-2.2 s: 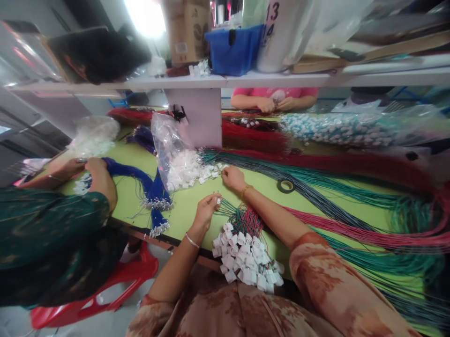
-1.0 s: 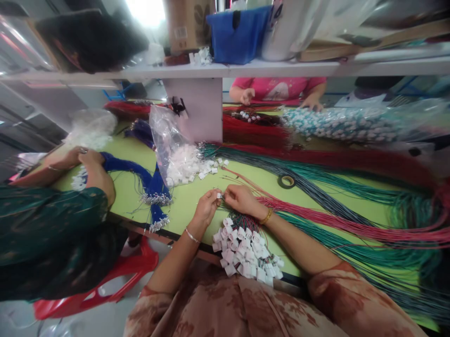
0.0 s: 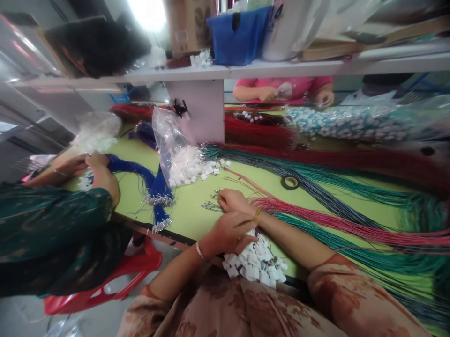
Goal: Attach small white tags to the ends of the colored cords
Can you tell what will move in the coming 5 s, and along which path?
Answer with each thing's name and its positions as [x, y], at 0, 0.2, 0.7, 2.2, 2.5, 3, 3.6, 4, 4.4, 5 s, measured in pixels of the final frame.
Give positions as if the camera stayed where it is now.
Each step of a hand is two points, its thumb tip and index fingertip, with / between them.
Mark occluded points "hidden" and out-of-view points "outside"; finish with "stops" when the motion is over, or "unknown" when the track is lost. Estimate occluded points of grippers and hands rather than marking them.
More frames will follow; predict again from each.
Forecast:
small white tag: hidden hidden [206, 184] [213, 196] [213, 197] [218, 191] stops
left hand: [251, 232]/[255, 226] [210, 186]/[214, 182] [211, 184]/[211, 185] [216, 194]/[217, 196] [216, 193]/[217, 193] [219, 187]/[217, 189] stops
right hand: [221, 202]/[222, 204] [220, 198]/[219, 200] [220, 190]/[222, 193] [225, 195]/[226, 196] [227, 193]/[227, 195] [226, 189]/[228, 192] [226, 193]/[230, 198] [225, 192]/[227, 196] [230, 179]/[230, 179] [225, 186]/[227, 189]

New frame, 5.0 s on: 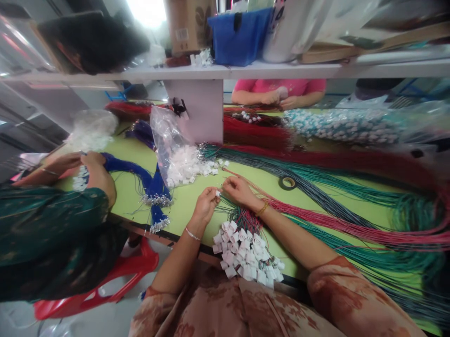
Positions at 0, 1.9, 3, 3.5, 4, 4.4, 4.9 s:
left hand: [219, 190]/[216, 192] [218, 195]/[221, 196] [215, 188]/[212, 187] [216, 192]/[211, 194] [212, 193]/[207, 195] [217, 188]/[214, 189] [216, 188]/[213, 189]

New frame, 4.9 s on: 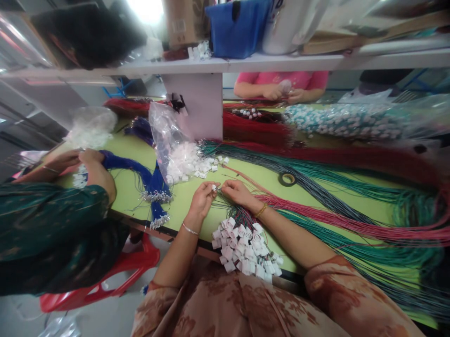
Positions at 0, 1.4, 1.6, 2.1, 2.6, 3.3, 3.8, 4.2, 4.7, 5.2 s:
small white tag: [214, 187] [218, 189] [223, 190] [217, 189] [219, 190] [220, 194] hidden hidden hidden hidden
small white tag: hidden hidden hidden hidden hidden hidden hidden [204, 178] [207, 184] [212, 186]
left hand: [215, 185]/[213, 185] [219, 189]/[218, 187] [223, 189]/[222, 188] [217, 185]/[215, 187] [219, 186]/[217, 188] [230, 195]/[229, 195] [211, 183]/[216, 180] [204, 182]/[205, 177] [207, 181]/[206, 179] [212, 184]/[209, 186]
right hand: [223, 189]/[226, 194] [225, 191]/[229, 196] [228, 182]/[228, 185] [226, 183]/[227, 186] [227, 191]/[228, 195] [226, 185]/[227, 190] unknown

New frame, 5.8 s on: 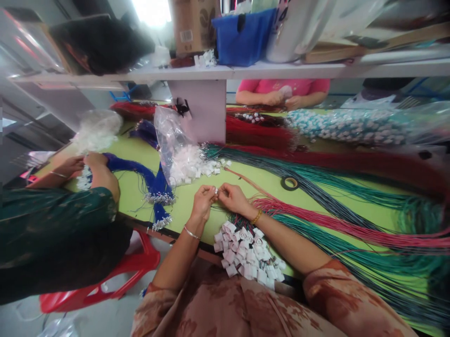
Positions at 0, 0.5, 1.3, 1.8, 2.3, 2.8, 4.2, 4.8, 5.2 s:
left hand: [216, 189]/[212, 191] [211, 194]/[209, 195] [217, 191]/[216, 191] [222, 193]/[222, 192] [222, 193]/[222, 191] [221, 192]/[221, 191] [220, 191]/[220, 192] [226, 196]/[227, 195] [253, 229]/[257, 223]
right hand: [219, 194]/[220, 198] [220, 196]/[223, 197] [224, 197]/[225, 200] [224, 195]/[225, 199] [232, 173]/[232, 175] [233, 176]/[233, 177] [226, 196]/[228, 201] [228, 190]/[229, 195] [213, 204]/[216, 208]

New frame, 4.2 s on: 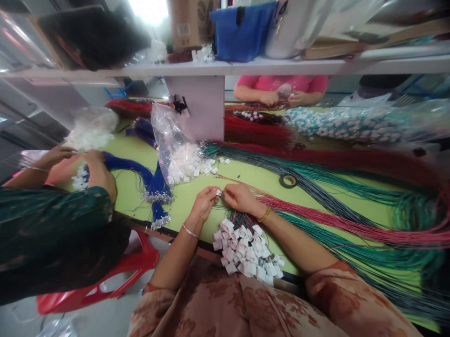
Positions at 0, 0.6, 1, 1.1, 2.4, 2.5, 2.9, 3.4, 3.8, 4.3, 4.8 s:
small white tag: hidden hidden [211, 191] [212, 191] [215, 191] [215, 192] [211, 197] [213, 198] [212, 200] [219, 195] [219, 194]
left hand: [219, 189]/[218, 190] [225, 193]/[226, 193] [252, 227]/[256, 220] [222, 189]/[224, 186] [218, 189]/[213, 191] [218, 189]/[213, 192] [214, 194]/[209, 196] [216, 196]/[210, 198] [216, 195]/[211, 197] [221, 191]/[216, 192] [219, 192]/[215, 192]
right hand: [225, 194]/[227, 199] [227, 188]/[228, 193] [212, 202]/[215, 206] [213, 203]/[214, 207] [219, 193]/[221, 197] [219, 194]/[221, 198] [222, 192]/[222, 196] [218, 199]/[220, 203] [224, 190]/[225, 194] [222, 185]/[222, 187] [229, 187]/[229, 191]

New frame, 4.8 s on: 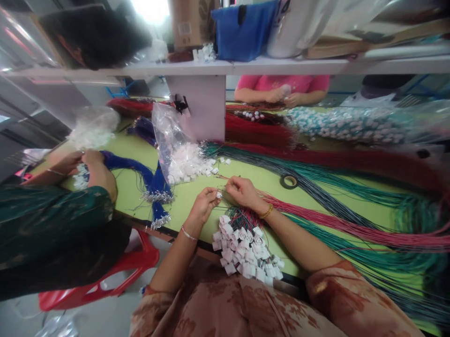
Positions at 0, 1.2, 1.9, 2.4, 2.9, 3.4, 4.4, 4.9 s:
left hand: [219, 192]/[215, 193] [222, 193]/[217, 195] [220, 193]/[216, 195] [217, 192]/[216, 193] [219, 192]/[217, 194] [221, 192]/[220, 193] [222, 194]/[222, 191] [228, 201]/[229, 196]
right hand: [229, 188]/[229, 191] [224, 198]/[226, 202] [223, 178]/[223, 180] [226, 193]/[227, 196] [226, 198]/[227, 199] [224, 197]/[226, 200] [224, 197]/[227, 199] [225, 192]/[228, 198]

